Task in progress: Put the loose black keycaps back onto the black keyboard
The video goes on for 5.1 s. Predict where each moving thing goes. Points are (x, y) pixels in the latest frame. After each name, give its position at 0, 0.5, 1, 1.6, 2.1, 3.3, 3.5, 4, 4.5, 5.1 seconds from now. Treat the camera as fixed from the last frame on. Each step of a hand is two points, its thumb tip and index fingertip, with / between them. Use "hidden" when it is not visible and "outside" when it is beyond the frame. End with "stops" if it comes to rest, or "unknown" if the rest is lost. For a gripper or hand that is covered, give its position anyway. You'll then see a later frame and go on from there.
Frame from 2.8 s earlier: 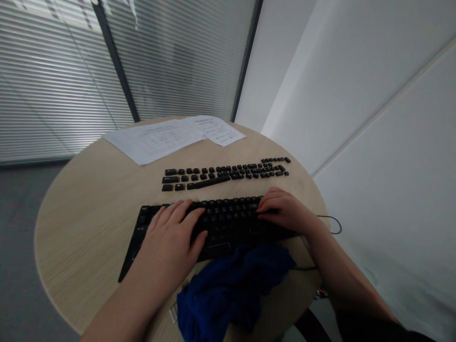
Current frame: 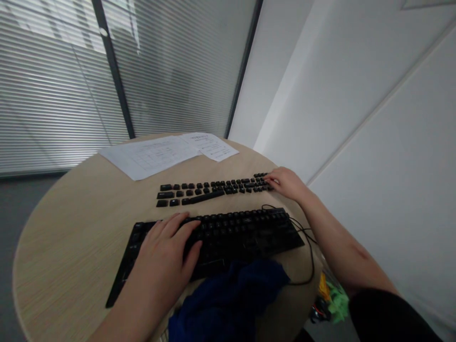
black keycap: (256, 176) (256, 176) (252, 171) (275, 210) (265, 220) (265, 223) (265, 222) (263, 222) (264, 223) (272, 217)
left hand: (196, 239)/(197, 224) (145, 240)/(157, 228) (23, 316)/(116, 266) (105, 221)/(118, 234) (182, 232)/(179, 239) stops
right hand: (268, 183)/(263, 183) (259, 176)/(256, 175) (257, 173)/(257, 173) (275, 213)/(278, 209) (264, 228)/(260, 224) (265, 226)/(260, 226) (265, 227)/(260, 227) (265, 227)/(261, 229) (263, 228)/(264, 231) (272, 216)/(268, 220)

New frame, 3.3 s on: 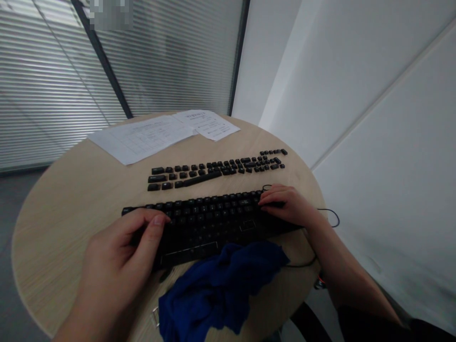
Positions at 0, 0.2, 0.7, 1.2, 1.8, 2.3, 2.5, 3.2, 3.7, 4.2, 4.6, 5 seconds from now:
black keycap: (259, 205) (259, 205) (259, 205) (259, 205) (266, 198) hidden hidden hidden hidden hidden hidden hidden
black keycap: (262, 153) (262, 153) (262, 153) (262, 153) (262, 153) (262, 153) (262, 153) (261, 152) (260, 143) (267, 200) stops
left hand: (163, 221)/(167, 225) (161, 222)/(167, 225) (158, 223)/(165, 225) (161, 221)/(167, 223) (162, 220)/(167, 222) (160, 224)/(167, 227) (160, 224)/(168, 229) (161, 226)/(168, 230) (163, 226)/(170, 231) (175, 224)/(179, 228) (174, 221)/(179, 226) (172, 221)/(178, 227)
right hand: (262, 208)/(258, 208) (262, 208)/(257, 208) (262, 209)/(258, 211) (261, 209)/(262, 212) (270, 197)/(266, 201) (258, 210)/(259, 211) (267, 182)/(264, 183) (264, 151)/(261, 150) (263, 146)/(261, 144) (272, 207)/(265, 201) (270, 207)/(264, 204) (268, 207)/(263, 210)

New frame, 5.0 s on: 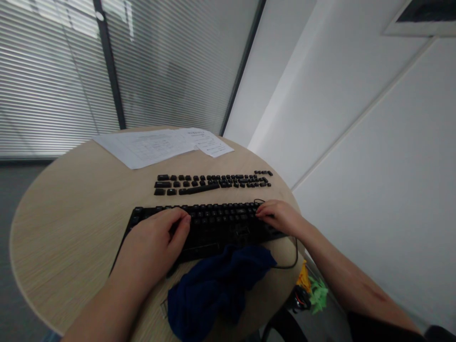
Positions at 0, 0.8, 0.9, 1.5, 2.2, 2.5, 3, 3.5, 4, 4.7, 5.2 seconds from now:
black keycap: (256, 172) (256, 172) (256, 172) (256, 172) (256, 172) (255, 166) (264, 210) (262, 213) stops
right hand: (260, 218)/(255, 220) (258, 220)/(255, 217) (258, 221)/(255, 219) (266, 176)/(263, 175) (258, 173)/(256, 172) (258, 169)/(255, 167) (268, 214)/(264, 216) (265, 217)/(261, 218) stops

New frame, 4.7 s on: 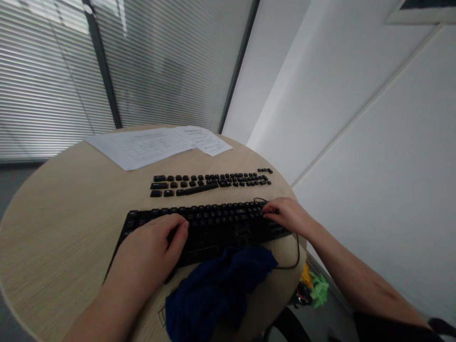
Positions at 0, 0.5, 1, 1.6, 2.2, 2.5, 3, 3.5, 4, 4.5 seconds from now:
left hand: (187, 224)/(185, 232) (187, 224)/(185, 232) (187, 225)/(185, 232) (187, 225)/(185, 232) (186, 224)/(184, 233) (187, 224)/(184, 233) (187, 224)/(184, 232) (187, 225)/(186, 223) (182, 230)/(179, 211) (171, 233)/(163, 209)
right hand: (266, 216)/(263, 213) (265, 217)/(262, 214) (264, 217)/(264, 216) (265, 217)/(263, 218) (266, 216)/(263, 217) (266, 217)/(263, 218) (265, 217)/(263, 218) (273, 217)/(261, 217) (269, 176)/(263, 175) (261, 171)/(258, 168)

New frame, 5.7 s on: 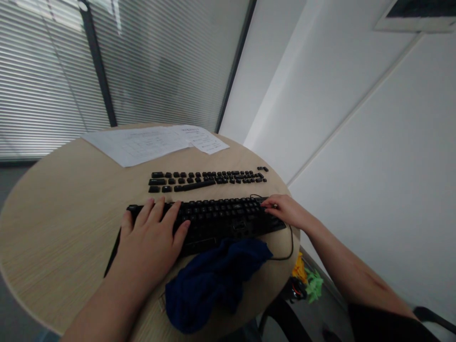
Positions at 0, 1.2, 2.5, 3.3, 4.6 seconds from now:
black keycap: (259, 168) (259, 168) (259, 168) (258, 168) (268, 205)
left hand: (184, 220)/(180, 204) (184, 222)/(176, 205) (179, 224)/(174, 206) (178, 229)/(176, 211) (181, 223)/(176, 206)
right hand: (266, 210)/(260, 207) (267, 211)/(262, 212) (279, 188)/(273, 187) (261, 170)/(258, 167) (269, 210)/(266, 206)

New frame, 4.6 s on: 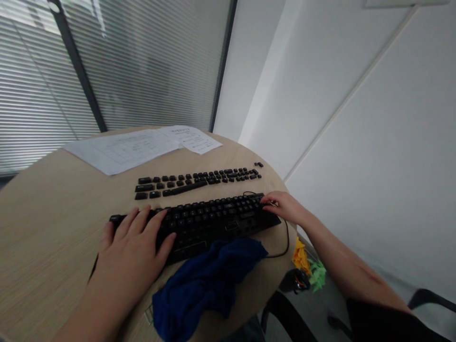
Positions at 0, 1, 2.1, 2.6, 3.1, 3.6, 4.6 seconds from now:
black keycap: (256, 164) (256, 164) (255, 164) (265, 179) (267, 201) stops
left hand: (168, 230)/(164, 213) (169, 231)/(164, 213) (164, 240)/(163, 209) (167, 235)/(164, 215) stops
right hand: (264, 207)/(260, 204) (264, 209)/(260, 209) (255, 166)/(255, 164) (264, 182)/(264, 178) (268, 204)/(266, 200) stops

